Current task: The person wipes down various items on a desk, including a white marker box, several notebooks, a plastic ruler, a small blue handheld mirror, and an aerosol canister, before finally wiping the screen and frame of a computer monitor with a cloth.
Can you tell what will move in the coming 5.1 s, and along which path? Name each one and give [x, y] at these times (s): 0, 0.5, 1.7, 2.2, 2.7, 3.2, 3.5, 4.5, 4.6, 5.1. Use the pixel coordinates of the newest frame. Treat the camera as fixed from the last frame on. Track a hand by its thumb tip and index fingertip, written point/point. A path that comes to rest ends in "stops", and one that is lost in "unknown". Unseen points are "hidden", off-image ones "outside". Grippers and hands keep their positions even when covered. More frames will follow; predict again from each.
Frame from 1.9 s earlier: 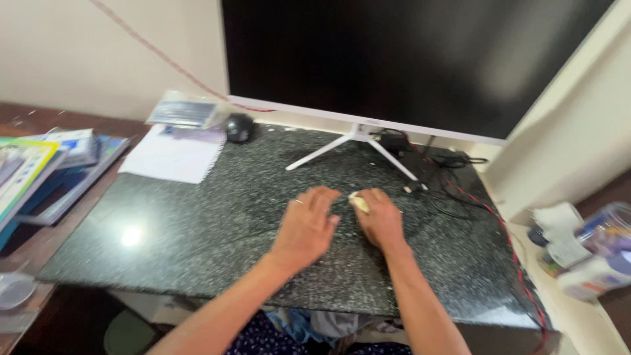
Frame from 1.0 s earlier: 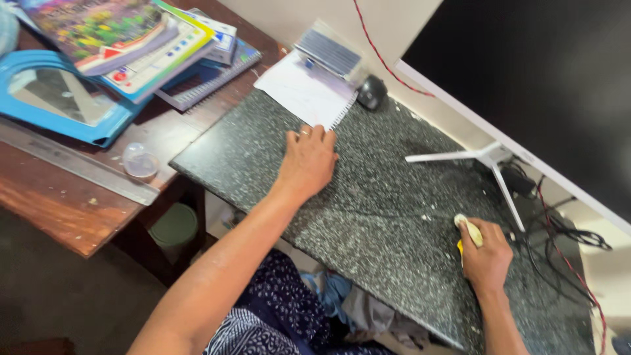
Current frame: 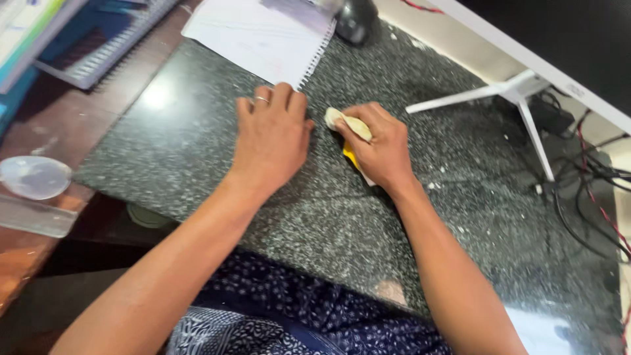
white and yellow cloth: [348, 128] [348, 127] [343, 126] [418, 108] [328, 117] [342, 216] [377, 149] [387, 119] [387, 118] [411, 77]
white and blue DOMS marker box: outside outside outside [321, 165] [334, 177] [335, 163] [337, 171] [326, 171] [328, 169] [359, 133]
left hand: [307, 126]/[300, 107] [274, 82]/[273, 66] outside [282, 207]/[347, 208] [352, 214]/[306, 119] [322, 173]/[302, 117] [326, 177]/[315, 128] [309, 206]/[327, 131] [316, 194]/[340, 131] [377, 83]/[399, 94]
right hand: [338, 125]/[345, 117] [335, 125]/[341, 117] [332, 121]/[338, 113] [422, 93]/[418, 90] [323, 138]/[315, 107] [360, 212]/[343, 221] [380, 144]/[370, 143] [411, 117]/[382, 86] [413, 116]/[384, 86] [390, 114]/[408, 68]

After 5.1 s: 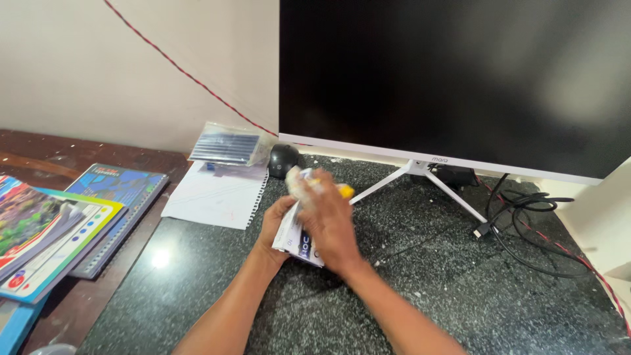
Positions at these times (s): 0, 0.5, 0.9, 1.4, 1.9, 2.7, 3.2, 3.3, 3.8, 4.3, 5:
white and yellow cloth: [305, 184] [294, 197] [340, 201] [314, 212] [314, 226] [346, 191] [317, 204] [313, 206] [308, 213] [302, 212] [293, 219]
white and blue DOMS marker box: [298, 229] [296, 200] [313, 215] [287, 194] [292, 180] [312, 215] [244, 185] [239, 191] [225, 187] [228, 181] [218, 184]
left hand: [298, 191]/[318, 191] [265, 182]/[289, 176] [315, 220]/[321, 200] [284, 185]/[301, 182] [298, 193]/[288, 172] [316, 223]/[337, 200] [255, 200]/[264, 169] [249, 205]/[257, 179] [211, 200]/[203, 188] [251, 199]/[238, 175] [259, 189]/[256, 170]
right hand: [299, 212]/[302, 179] [292, 214]/[299, 180] [343, 188]/[346, 176] [304, 210]/[316, 193] [310, 211]/[298, 214] [341, 188]/[338, 187] [308, 211]/[319, 198] [304, 217]/[313, 201] [299, 224]/[308, 207] [296, 227]/[303, 204] [288, 230]/[296, 211]

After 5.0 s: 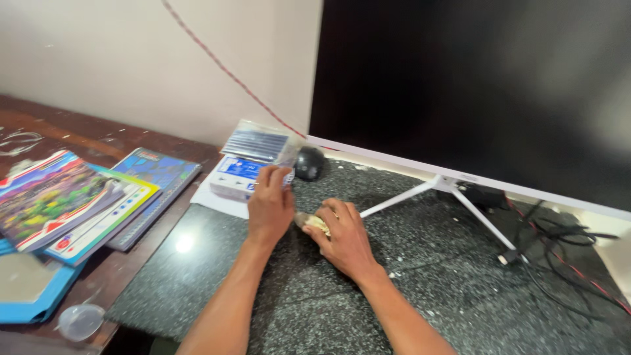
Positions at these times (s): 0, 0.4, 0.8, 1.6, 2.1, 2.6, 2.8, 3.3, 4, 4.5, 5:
white and yellow cloth: [314, 223] [304, 221] [300, 220] [298, 219] [300, 220] [305, 207] [247, 269] [230, 279] [367, 288] [425, 264] [330, 242]
notebook with desert landscape cover and maroon back: [51, 197] [51, 197] [51, 197] [55, 178] [76, 154] [277, 286] [286, 292] [285, 299] [297, 287] [340, 306] [320, 300]
left hand: [285, 189]/[285, 170] [281, 181]/[276, 164] [153, 177]/[138, 158] [64, 201]/[27, 208] [88, 183]/[87, 180] [248, 309]/[256, 278] [248, 308]/[252, 283] [262, 308]/[256, 276] [276, 302]/[269, 255] [313, 332]/[337, 299] [300, 328]/[320, 289]
right hand: [307, 232]/[317, 215] [307, 236]/[306, 221] [305, 235]/[306, 222] [302, 233]/[304, 221] [307, 232]/[309, 222] [308, 242]/[312, 206] [265, 306]/[252, 264] [250, 308]/[239, 283] [369, 314]/[367, 295] [423, 292]/[422, 272] [328, 259]/[331, 237]

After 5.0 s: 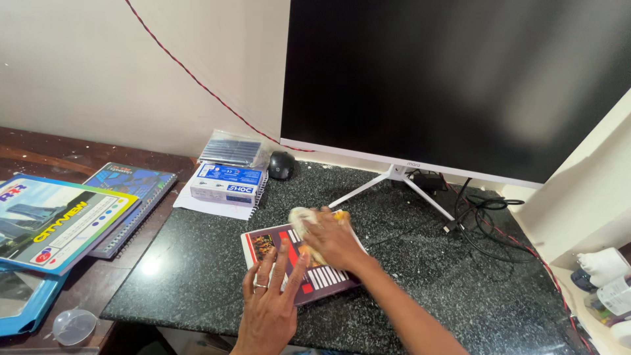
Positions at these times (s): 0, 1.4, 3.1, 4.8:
white and yellow cloth: [305, 225] [348, 211] [374, 220] [324, 276]
notebook with desert landscape cover and maroon back: [304, 258] [364, 232] [342, 237] [342, 237]
Cityview notebook with lighthouse back cover: [54, 222] [54, 222] [33, 208] [361, 283]
left hand: [289, 294]/[303, 256] [311, 291]/[300, 248] [96, 242]/[82, 207] [282, 283]/[289, 277]
right hand: [305, 238]/[305, 221] [343, 228]/[353, 209] [376, 233]/[377, 224] [329, 316]/[311, 307]

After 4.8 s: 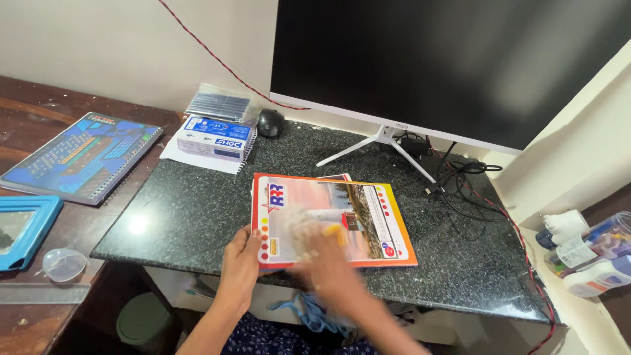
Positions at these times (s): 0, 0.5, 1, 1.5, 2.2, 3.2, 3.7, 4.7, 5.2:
white and yellow cloth: [301, 232] [357, 187] [243, 217] [409, 239] [487, 271] [303, 217] [350, 168] [363, 236] [364, 218]
Cityview notebook with lighthouse back cover: [330, 221] [304, 219] [322, 231] [316, 231] [360, 237] [356, 232] [350, 239] [354, 243] [351, 237]
left hand: [259, 237]/[266, 232] [238, 238]/[240, 225] [238, 228]/[259, 240] [269, 235]/[263, 221] [342, 289]/[359, 285] [306, 267]/[307, 232] [301, 262]/[305, 233] stops
right hand: [304, 268]/[287, 260] [352, 200]/[356, 182] [249, 248]/[245, 216] [407, 253]/[411, 236] [497, 272]/[501, 257] [308, 253]/[293, 220] [351, 181]/[348, 166] [369, 260]/[365, 235] [366, 237]/[360, 216]

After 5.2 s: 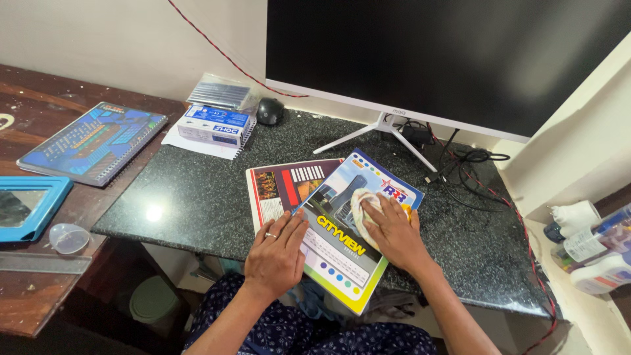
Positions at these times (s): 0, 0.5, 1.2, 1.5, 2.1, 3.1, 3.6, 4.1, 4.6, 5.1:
white and yellow cloth: [365, 209] [340, 167] [371, 156] [372, 157] [372, 157] [371, 159] stops
notebook with desert landscape cover and maroon back: [288, 192] [288, 192] [288, 192] [288, 192] [288, 192] [284, 204] [284, 204] [260, 230] [240, 236] [178, 201]
left hand: [299, 247]/[303, 221] [303, 254]/[305, 225] [282, 207]/[273, 177] [289, 201]/[276, 151] [252, 258]/[247, 213] [265, 250]/[275, 274] [263, 265]/[269, 281] [204, 270]/[210, 273] [208, 267]/[208, 258] [125, 256]/[115, 241]
right hand: [365, 228]/[361, 206] [343, 184]/[338, 168] [374, 167]/[374, 159] [375, 168]/[374, 158] [375, 168]/[374, 159] [373, 169]/[372, 162] stops

